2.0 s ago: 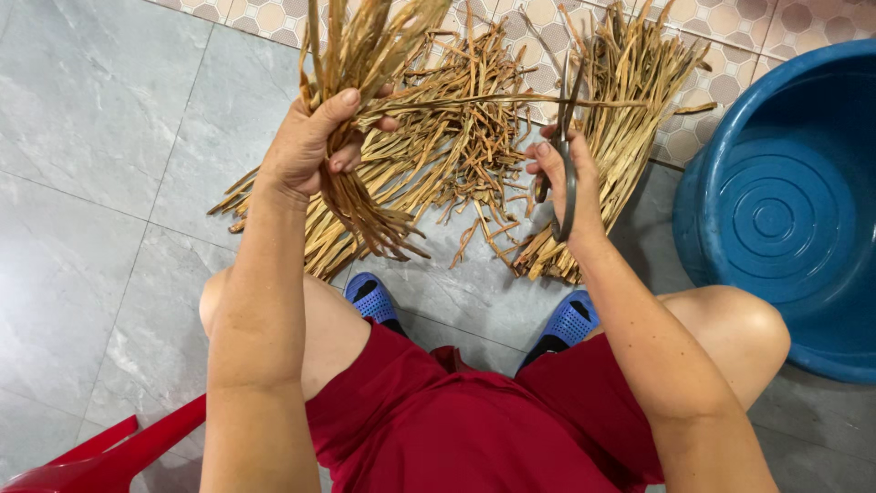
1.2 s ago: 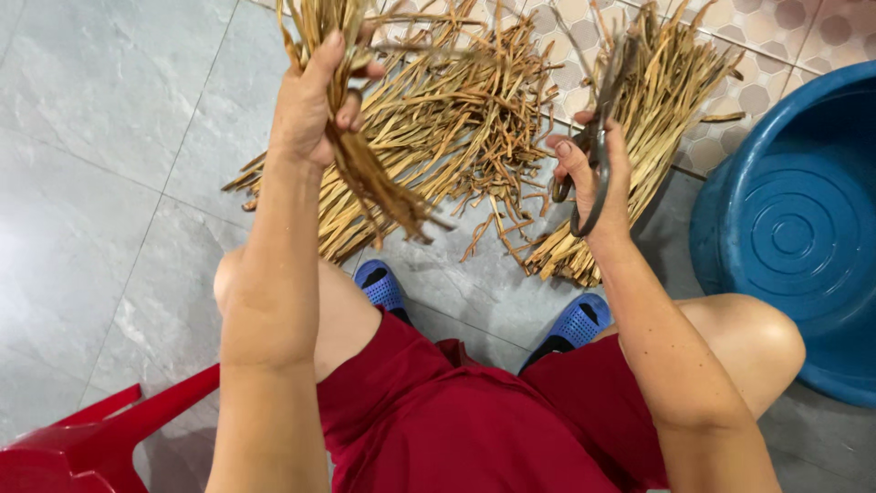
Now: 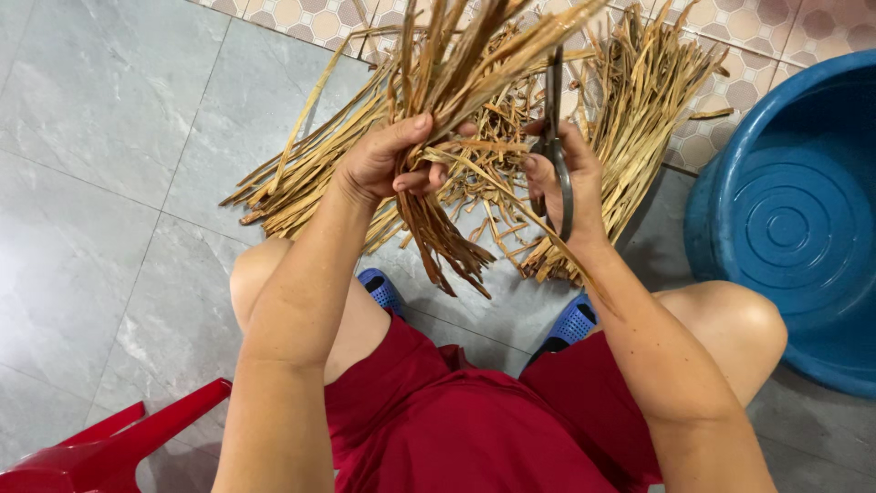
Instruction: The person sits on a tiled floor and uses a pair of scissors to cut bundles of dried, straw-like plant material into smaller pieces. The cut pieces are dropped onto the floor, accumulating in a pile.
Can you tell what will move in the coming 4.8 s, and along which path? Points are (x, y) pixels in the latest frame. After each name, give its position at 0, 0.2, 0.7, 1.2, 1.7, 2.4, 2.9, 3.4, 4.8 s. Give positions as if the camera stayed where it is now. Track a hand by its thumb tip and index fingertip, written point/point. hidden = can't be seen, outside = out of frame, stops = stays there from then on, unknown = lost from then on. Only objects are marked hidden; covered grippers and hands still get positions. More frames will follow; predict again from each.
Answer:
dark metal scissors: (552, 140) (561, 143) (520, 154) (584, 128) (690, 118) outside outside outside (676, 100)
bundle of dried straw: (424, 130) (426, 128) (442, 124) (547, 132) (619, 149) (631, 92) (627, 133) (624, 141) hidden
left hand: (422, 116)/(470, 131) (422, 114)/(467, 129) (419, 33)/(438, 52) (516, 70)/(520, 55) (584, 227)/(582, 221) (670, 72)/(648, 84) (610, 219)/(583, 197) (617, 241)/(580, 190) (333, 184)/(285, 133)
right hand: (522, 163)/(528, 134) (528, 160)/(539, 134) (484, 195)/(501, 141) (529, 144)/(550, 122) (674, 75)/(678, 59) outside (874, 103)/outside (832, 114)/(857, 96) (640, 131)/(655, 100)

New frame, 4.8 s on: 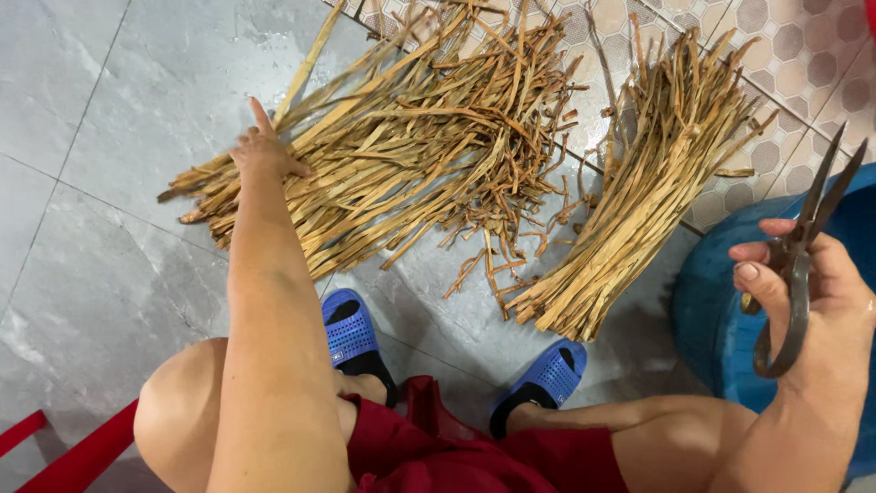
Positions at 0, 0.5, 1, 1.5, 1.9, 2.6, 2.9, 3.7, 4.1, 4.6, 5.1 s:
dark metal scissors: (799, 246) (823, 277) (845, 316) (817, 296) (805, 297) (663, 291) (707, 307) (730, 310) (774, 315) (748, 295) (828, 379)
bundle of dried straw: (322, 137) (304, 110) (258, 103) (344, 103) (384, 167) (544, 195) (580, 227) (607, 256) (601, 256) (541, 237) (499, 208)
left hand: (311, 179)/(253, 105) (310, 141)/(281, 124) (278, 68)/(272, 68) (379, 92)/(344, 71) (425, 209)/(407, 198) (508, 162)/(544, 151) (545, 211)/(559, 220) (594, 357)/(596, 259) (591, 346)/(588, 284) (561, 313)/(559, 282) (532, 269)/(528, 251)
right hand: (738, 266)/(767, 233) (764, 285)/(799, 248) (779, 323)/(816, 288) (750, 306)/(788, 275) (740, 304)/(781, 268) (605, 302)/(618, 240) (627, 330)/(631, 262) (667, 312)/(673, 272) (706, 320)/(740, 255) (701, 330)/(734, 254) (791, 387)/(815, 324)

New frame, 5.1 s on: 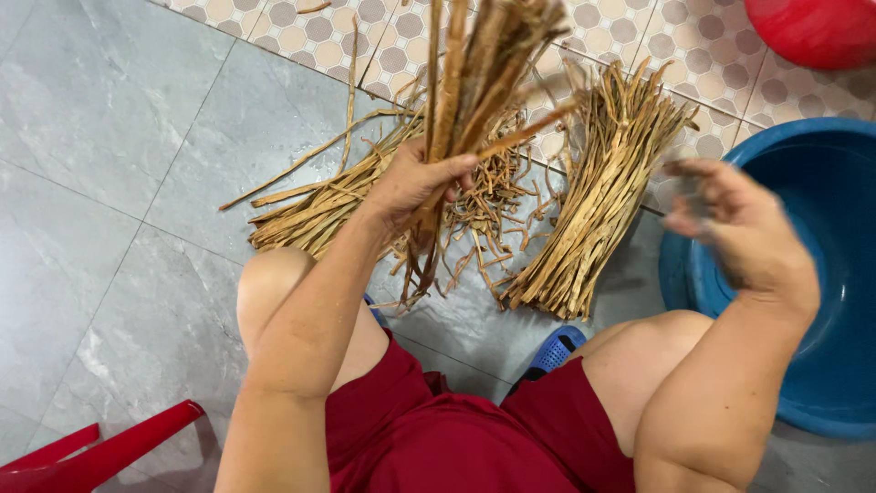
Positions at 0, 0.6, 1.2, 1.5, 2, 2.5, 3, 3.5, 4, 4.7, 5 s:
dark metal scissors: (698, 205) (615, 166) (633, 156) (659, 154) (582, 194) (585, 186) (590, 194) (579, 189) (586, 190) (580, 197) (594, 186)
bundle of dried straw: (452, 137) (521, 180) (515, 182) (477, 154) (466, 151) (475, 153) (456, 147) (461, 151) (464, 157) (459, 154) (450, 152)
left hand: (473, 160)/(473, 159) (525, 218)/(528, 208) (522, 208)/(523, 191) (495, 182)/(490, 167) (488, 175)/(481, 158) (490, 181)/(484, 176) (478, 169)/(471, 159) (478, 177)/(473, 165) (481, 182)/(474, 178) (473, 179)/(466, 177) (467, 177)/(462, 172)
right hand: (674, 217)/(680, 171) (566, 184)/(583, 156) (579, 174)/(593, 143) (626, 158)/(635, 139) (552, 218)/(563, 181) (557, 206)/(573, 174) (560, 219)/(572, 185) (551, 217)/(575, 181) (558, 212)/(572, 182) (551, 216)/(569, 191) (564, 215)/(571, 190)

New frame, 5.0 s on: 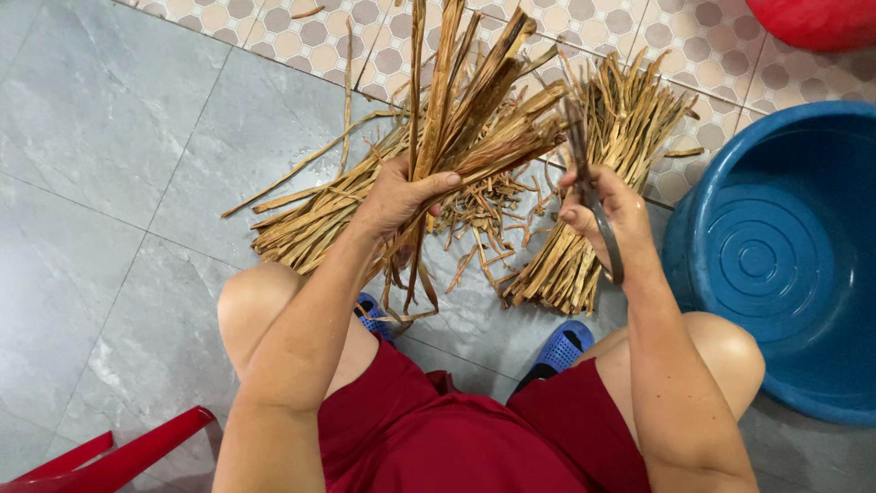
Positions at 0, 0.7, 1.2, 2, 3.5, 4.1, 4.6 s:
dark metal scissors: (584, 181) (578, 180) (599, 179) (598, 173) (602, 167) (573, 184) (570, 196)
bundle of dried straw: (438, 153) (444, 163) (436, 176) (437, 178) (426, 154) (423, 160) (422, 161)
left hand: (456, 178)/(452, 173) (457, 191)/(457, 182) (449, 200)/(443, 206) (457, 201)/(453, 199) (454, 175)/(445, 162) (451, 177)/(441, 164) (452, 176)/(439, 158)
right hand: (556, 212)/(562, 186) (554, 201)/(560, 197) (573, 202)/(575, 164) (573, 190)/(576, 175) (576, 182)/(580, 166) (549, 200)/(553, 192) (546, 212)/(554, 194)

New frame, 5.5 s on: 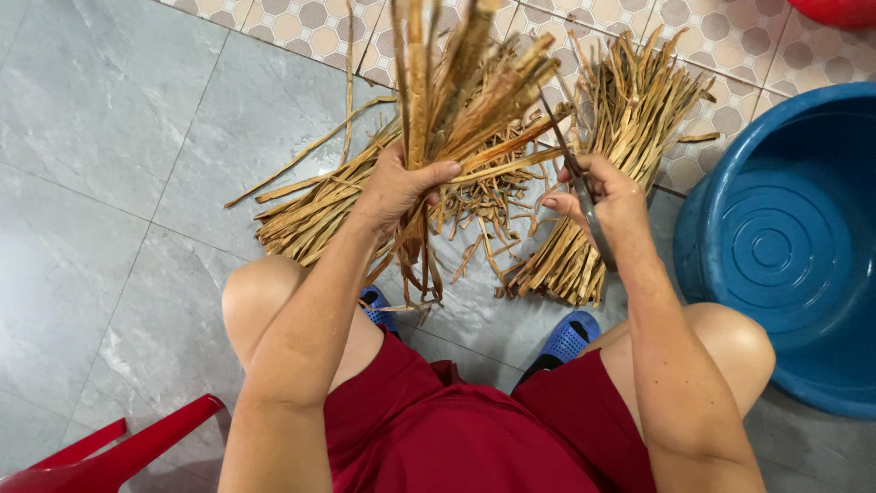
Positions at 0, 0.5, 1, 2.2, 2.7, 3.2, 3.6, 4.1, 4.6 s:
dark metal scissors: (578, 181) (573, 179) (574, 180) (576, 179) (581, 173) (579, 167) (597, 157) (596, 158) (658, 162)
bundle of dried straw: (430, 148) (420, 142) (425, 149) (422, 145) (417, 142) (431, 153) (438, 148) (520, 193) (495, 203)
left hand: (457, 167)/(445, 152) (447, 161)/(436, 147) (453, 171)/(445, 156) (447, 162)/(437, 149) (444, 159)/(432, 141) (456, 174)/(448, 158) (466, 165)/(458, 162) (528, 241)/(527, 206) (502, 231)/(493, 198)
right hand: (546, 202)/(562, 177) (547, 203)/(558, 183) (547, 201)/(557, 181) (546, 195)/(557, 179) (553, 195)/(564, 180) (551, 186)/(563, 171) (572, 170)/(569, 157) (544, 169)/(547, 145) (612, 179)/(633, 110)

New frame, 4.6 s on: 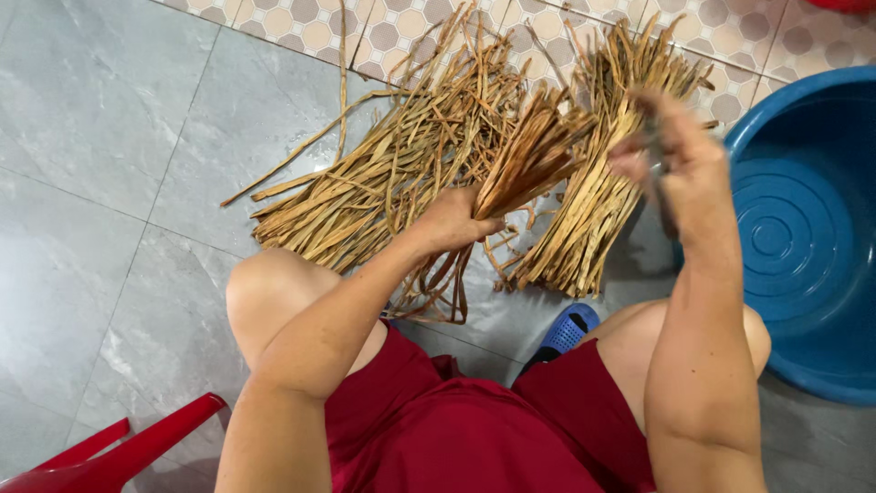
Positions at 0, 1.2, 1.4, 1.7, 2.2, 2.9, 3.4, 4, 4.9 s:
dark metal scissors: (654, 153) (623, 168) (651, 167) (638, 157) (640, 158) (579, 144) (692, 174) (750, 224) (686, 161)
bundle of dried straw: (493, 199) (484, 197) (485, 198) (484, 196) (476, 194) (535, 166) (620, 144) (600, 180) (550, 167)
left hand: (500, 227)/(490, 194) (484, 225)/(502, 165) (483, 229)/(506, 163) (482, 226)/(494, 168) (481, 222)/(488, 173) (527, 197)/(507, 119) (553, 199)/(545, 175) (406, 86)/(414, 94) (418, 60)/(439, 61)
right hand: (609, 171)/(629, 102) (598, 203)/(615, 131) (614, 197)/(628, 123) (599, 198)/(612, 124) (606, 175)/(625, 110) (537, 174)/(559, 130) (641, 123)/(681, 87) (700, 180)/(773, 132) (618, 175)/(677, 123)

